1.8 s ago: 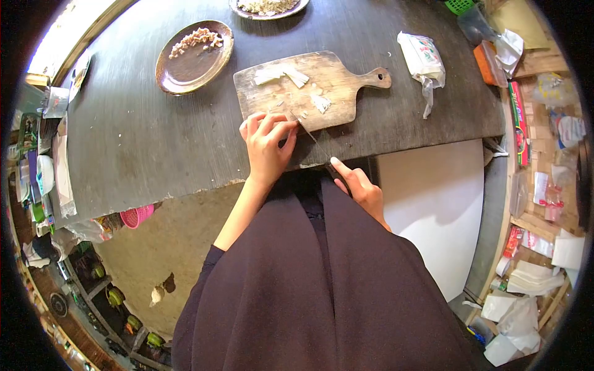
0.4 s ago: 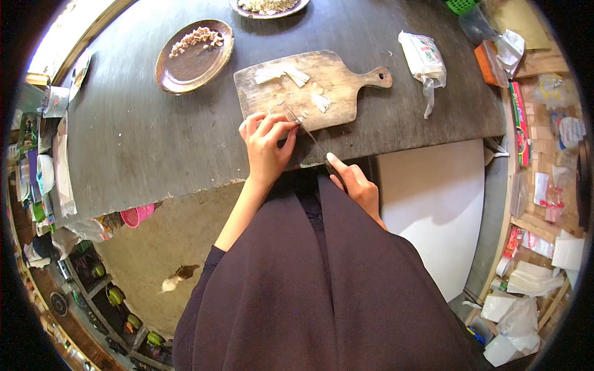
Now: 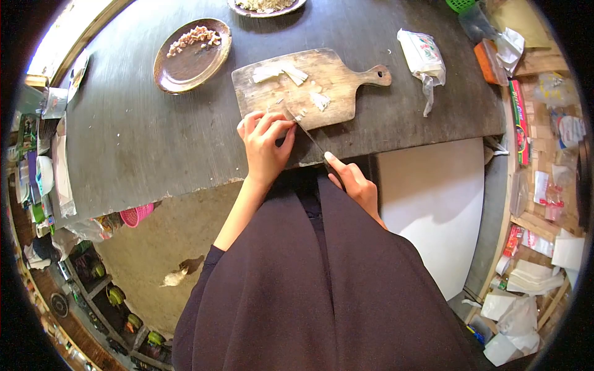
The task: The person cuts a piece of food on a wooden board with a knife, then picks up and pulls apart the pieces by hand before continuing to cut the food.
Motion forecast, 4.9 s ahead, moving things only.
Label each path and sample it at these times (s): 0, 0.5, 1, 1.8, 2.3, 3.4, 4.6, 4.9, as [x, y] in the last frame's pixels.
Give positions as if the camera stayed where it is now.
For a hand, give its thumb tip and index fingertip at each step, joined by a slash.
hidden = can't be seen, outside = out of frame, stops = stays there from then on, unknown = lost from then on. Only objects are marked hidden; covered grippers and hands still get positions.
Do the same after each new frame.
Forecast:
right hand: [327, 177]/[328, 153] [328, 177]/[329, 153] [329, 178]/[329, 155] [331, 184]/[331, 161] stops

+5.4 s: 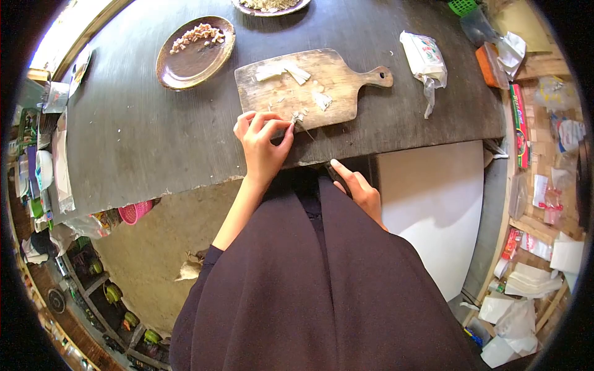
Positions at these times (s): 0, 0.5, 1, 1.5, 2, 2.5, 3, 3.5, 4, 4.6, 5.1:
kitchen knife with dark handle: [320, 148] [318, 147] [318, 143] [314, 148] [313, 145] [315, 144] [341, 129] [327, 134] [326, 123] [311, 71] [316, 58]
pale food strip: [268, 70] [268, 70] [268, 70] [268, 70] [268, 70] [268, 70] [268, 70] [271, 68] [268, 70] [280, 127] [265, 112]
left hand: [289, 128]/[286, 126] [289, 129]/[286, 127] [289, 129]/[286, 127] [288, 129]/[285, 127] [288, 129]/[286, 126] [277, 123]/[275, 118] [273, 109]/[266, 108] [268, 78]/[267, 65] [265, 77]/[265, 69] [271, 130]/[275, 124] [246, 122]/[248, 110]
right hand: [333, 184]/[334, 160] [330, 180]/[331, 156] [330, 176]/[333, 153] [327, 179]/[328, 155] [325, 177]/[326, 152] [330, 174]/[332, 150] [350, 163]/[354, 140] [338, 169]/[341, 144] [330, 162]/[342, 137] [287, 124]/[302, 112] [277, 110]/[297, 97]

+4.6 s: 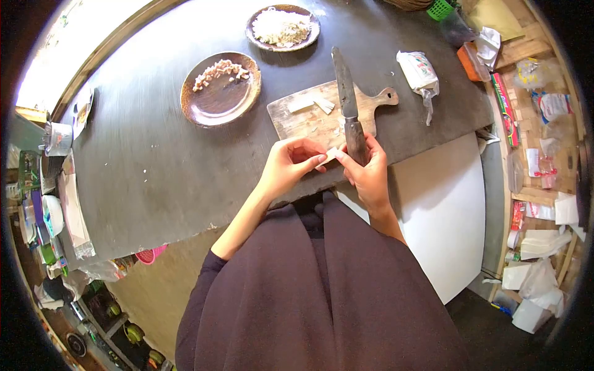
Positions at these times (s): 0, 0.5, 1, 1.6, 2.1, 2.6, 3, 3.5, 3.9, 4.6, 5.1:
kitchen knife with dark handle: [349, 106] [355, 96] [344, 91] [343, 89] [343, 92] [344, 95] [346, 95] [344, 96] [344, 94] [343, 93] [355, 95]
pale food strip: [329, 155] [317, 144] [312, 140] [306, 140] [306, 143] [308, 147] [309, 149] [308, 148] [308, 147] [309, 144] [318, 145]
left hand: [323, 158]/[324, 153] [302, 153]/[300, 143] [304, 147]/[302, 137] [299, 147]/[295, 137] [300, 151]/[294, 140] [301, 154]/[297, 145] [301, 157]/[298, 148] [301, 154]/[298, 145] [302, 158]/[298, 147] [302, 155]/[301, 146] [313, 153]/[308, 141]
right hand: [336, 151]/[345, 140] [328, 141]/[342, 129] [317, 141]/[331, 127] [312, 145]/[330, 123] [312, 148]/[331, 126] [313, 152]/[333, 128] [314, 152]/[334, 128] [312, 153]/[332, 128] [313, 151]/[333, 126] [313, 148]/[333, 124] [323, 148]/[344, 125]

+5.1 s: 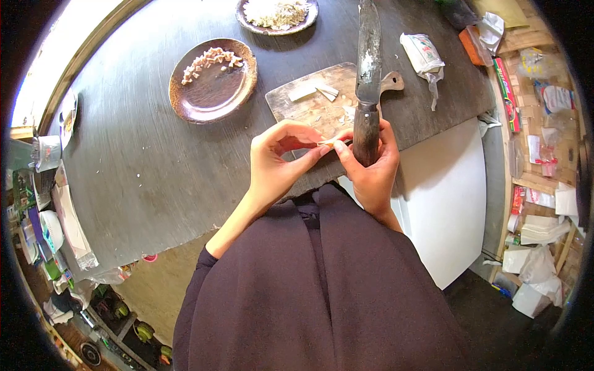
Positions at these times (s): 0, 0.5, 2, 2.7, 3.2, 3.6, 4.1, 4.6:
kitchen knife with dark handle: [368, 86] [374, 89] [364, 103] [361, 142] [368, 149] [365, 150] [361, 144] [355, 147]
right hand: [334, 144]/[356, 119] [345, 144]/[365, 120] [365, 139]/[371, 123] [378, 170]/[374, 145] [390, 176]/[383, 155] [385, 174]/[379, 153] [380, 172]/[374, 147] [373, 175]/[365, 153]

